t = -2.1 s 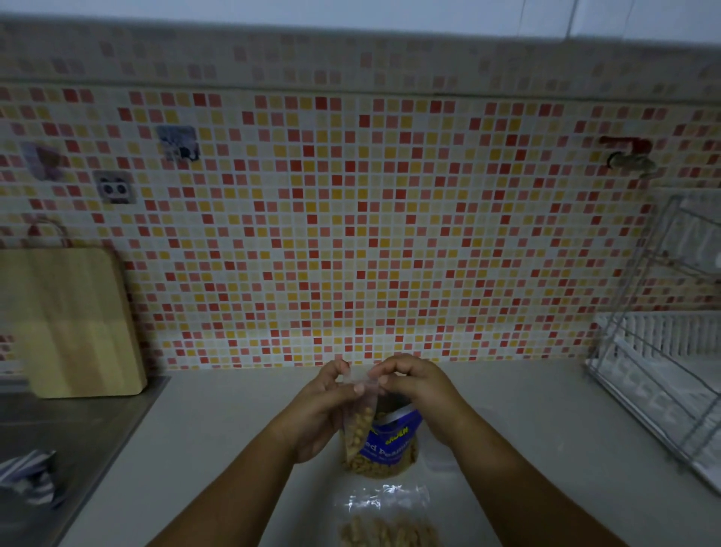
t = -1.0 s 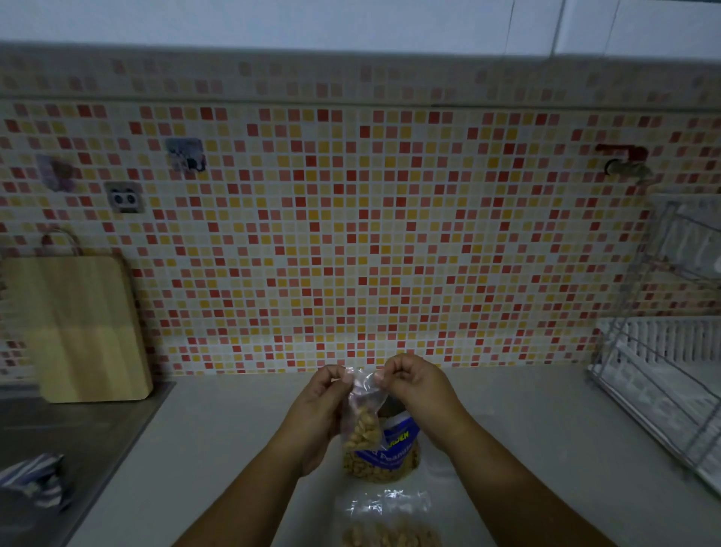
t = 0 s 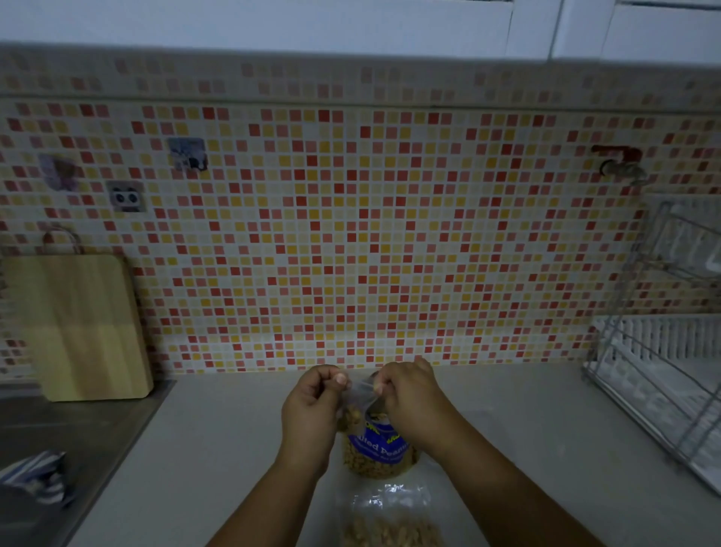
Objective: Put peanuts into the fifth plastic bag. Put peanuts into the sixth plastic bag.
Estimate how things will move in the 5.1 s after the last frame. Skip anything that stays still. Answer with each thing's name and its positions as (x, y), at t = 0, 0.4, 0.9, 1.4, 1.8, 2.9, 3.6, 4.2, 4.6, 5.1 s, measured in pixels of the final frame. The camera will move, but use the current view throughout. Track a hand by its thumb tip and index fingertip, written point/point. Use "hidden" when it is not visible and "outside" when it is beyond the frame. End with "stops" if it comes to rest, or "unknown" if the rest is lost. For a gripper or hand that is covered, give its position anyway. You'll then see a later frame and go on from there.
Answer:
small clear bag of peanuts: (355, 408) (355, 406) (353, 417) (352, 411) (329, 498) (310, 531) (311, 537) stops
small clear bag of peanuts: (356, 522) (356, 522) (356, 522) (356, 522) (356, 522) (351, 531) (351, 483) (351, 440) (348, 457) (342, 527)
left hand: (339, 375)/(348, 379) (339, 375)/(346, 374) (342, 385)/(348, 391) (337, 382)/(343, 389) (324, 452)/(327, 460) (291, 498)/(292, 493) (343, 457)/(347, 464) (333, 407)/(339, 412) (330, 428)/(328, 437) (319, 493)/(321, 504)
right hand: (384, 377)/(375, 386) (376, 376)/(370, 379) (361, 383)/(352, 391) (375, 381)/(363, 389) (363, 461)/(353, 473) (361, 544)/(353, 512) (354, 458)/(351, 464) (377, 411)/(377, 419) (369, 427)/(369, 441) (359, 484)/(358, 490)

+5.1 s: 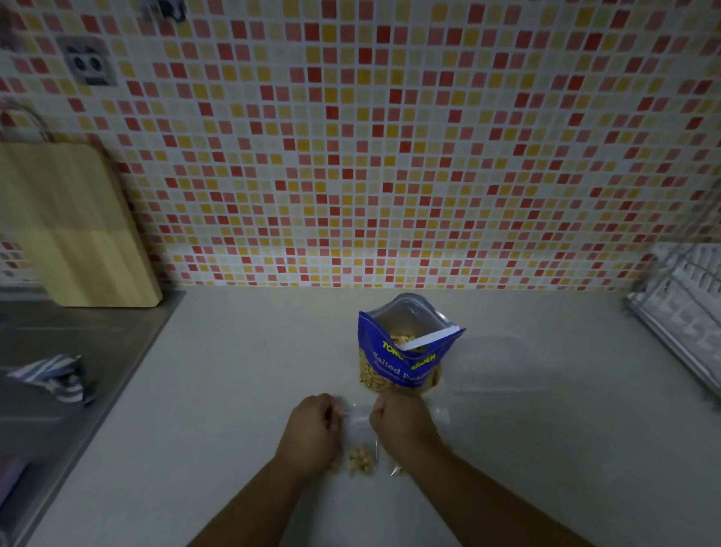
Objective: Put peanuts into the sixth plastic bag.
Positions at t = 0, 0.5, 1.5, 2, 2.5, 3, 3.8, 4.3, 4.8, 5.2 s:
small clear bag of peanuts: (359, 444) (359, 436) (365, 449) (369, 459) (369, 459) (369, 459) hidden hidden hidden hidden
small clear bag of peanuts: hidden hidden (422, 443) (415, 395) (417, 380) (389, 406) (367, 436) (368, 439) (377, 481) (377, 481)
small clear bag of peanuts: (418, 461) (418, 461) (418, 461) (418, 461) (418, 461) (418, 461) (418, 461) (407, 442) (424, 436) (422, 434)
left hand: (336, 411)/(338, 421) (337, 408)/(335, 406) (411, 407)/(416, 415) (409, 354)/(410, 358) (393, 344)/(396, 347) (366, 377)/(366, 385) (346, 398)/(347, 406) (349, 398)/(347, 391) (402, 410)/(402, 411) (404, 391)/(403, 381)
right hand: (377, 405)/(376, 410) (373, 445)/(377, 433) (427, 414)/(436, 417) (416, 363)/(413, 361) (427, 356)/(428, 357) (408, 387)/(413, 397) (397, 411)/(399, 411) (409, 439)/(411, 429) (423, 415)/(421, 411) (411, 389)/(411, 387)

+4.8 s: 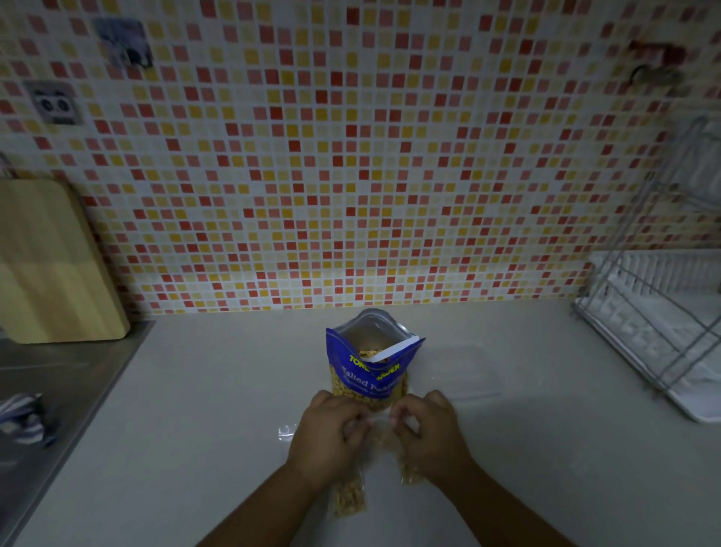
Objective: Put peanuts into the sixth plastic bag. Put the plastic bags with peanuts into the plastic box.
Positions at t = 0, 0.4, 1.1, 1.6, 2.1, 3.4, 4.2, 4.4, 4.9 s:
small clear bag of peanuts: (383, 436) (376, 429) (375, 431) (371, 460) (376, 472) (376, 472) (376, 472) (376, 472) hidden
small clear bag of peanuts: (410, 469) (410, 469) (410, 469) (410, 469) (406, 449) (387, 437) (362, 453) (363, 454) (337, 444)
left hand: (369, 419)/(370, 420) (367, 399)/(366, 390) (354, 406)/(349, 411) (342, 432)/(348, 434) (350, 436)/(349, 423) (370, 406)/(371, 408) (336, 422)/(344, 430) (337, 421)/(339, 421) (447, 381)/(431, 373)
right hand: (390, 422)/(388, 419) (374, 397)/(375, 395) (392, 406)/(392, 416) (389, 430)/(380, 433) (410, 421)/(412, 410) (402, 405)/(396, 411) (378, 425)/(371, 431) (381, 426)/(373, 416) (449, 405)/(438, 331)

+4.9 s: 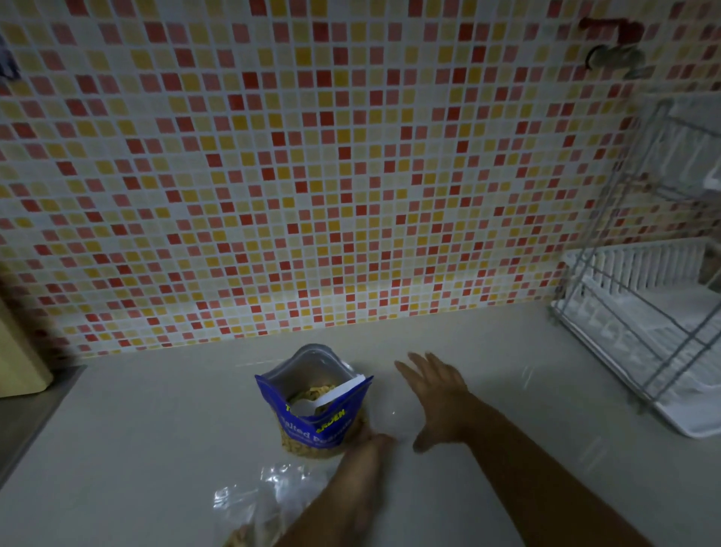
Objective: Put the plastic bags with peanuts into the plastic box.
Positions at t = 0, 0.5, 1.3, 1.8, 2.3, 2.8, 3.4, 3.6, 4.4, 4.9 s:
small clear bag of peanuts: (235, 520) (235, 520) (235, 520) (235, 520) (235, 520) (235, 520) (235, 520) (235, 520) (252, 530) hidden
small clear bag of peanuts: (288, 494) (288, 494) (288, 494) (288, 494) (288, 494) (288, 494) (288, 494) (288, 494) (293, 529) (288, 529)
clear plastic box: (406, 408) (412, 441) (407, 521) (430, 523) (430, 504) (429, 487) stops
clear plastic lid: (406, 403) (415, 435) (412, 516) outside outside outside outside outside stops
left hand: (402, 424)/(390, 409) (428, 478)/(405, 439) outside/(346, 444) outside/(382, 461) outside/(372, 453) (401, 527)/(368, 443) (401, 529)/(374, 439) (399, 537)/(371, 442) (245, 521)/(229, 483) (255, 531)/(243, 492)
right hand: (412, 444)/(397, 357) (424, 485)/(394, 397) outside/(393, 462) outside/(391, 491) outside outside outside outside (295, 511)/(315, 476) (286, 515)/(315, 471)

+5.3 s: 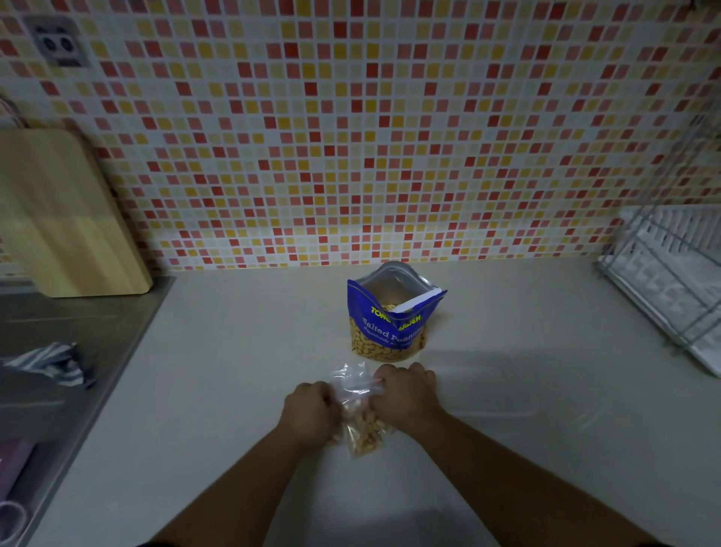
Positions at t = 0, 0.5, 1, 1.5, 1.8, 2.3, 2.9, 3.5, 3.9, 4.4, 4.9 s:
small clear bag of peanuts: (359, 412) (373, 393) (476, 363) (480, 381) stops
clear plastic lid: (491, 473) (491, 473) (491, 473) (491, 473) (491, 473) (491, 473) (491, 473) (491, 472) (489, 473) (496, 394) (469, 380)
left hand: (336, 405)/(339, 407) (348, 380)/(350, 382) (449, 347)/(452, 352) (454, 370)/(451, 362) (459, 363)/(461, 345) (457, 373)/(464, 353) (454, 368)/(455, 352) (453, 424)/(437, 341) (456, 414)/(429, 338) (462, 416)/(434, 343) (461, 409)/(422, 345)
right hand: (369, 391)/(375, 376) (384, 379)/(379, 368) (482, 352)/(484, 345) (485, 359)/(483, 364) (485, 367)/(494, 346) (493, 379)/(483, 366) (498, 371)/(492, 369) (491, 514)/(467, 414) (486, 505)/(462, 427) (502, 354)/(487, 349) (456, 344)/(444, 340)

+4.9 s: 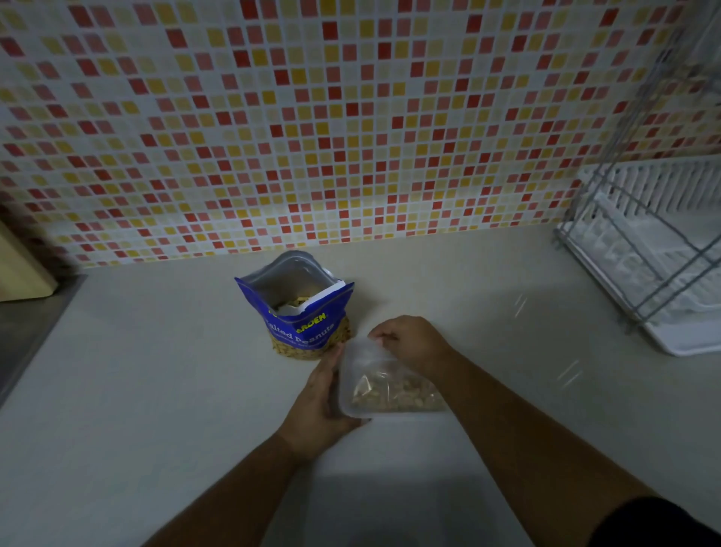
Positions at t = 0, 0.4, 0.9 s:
left hand: (375, 414)/(341, 342) (374, 413)/(349, 347) (368, 394)/(346, 343)
right hand: (382, 337)/(372, 333) (381, 354)/(369, 331) (405, 357)/(413, 357)

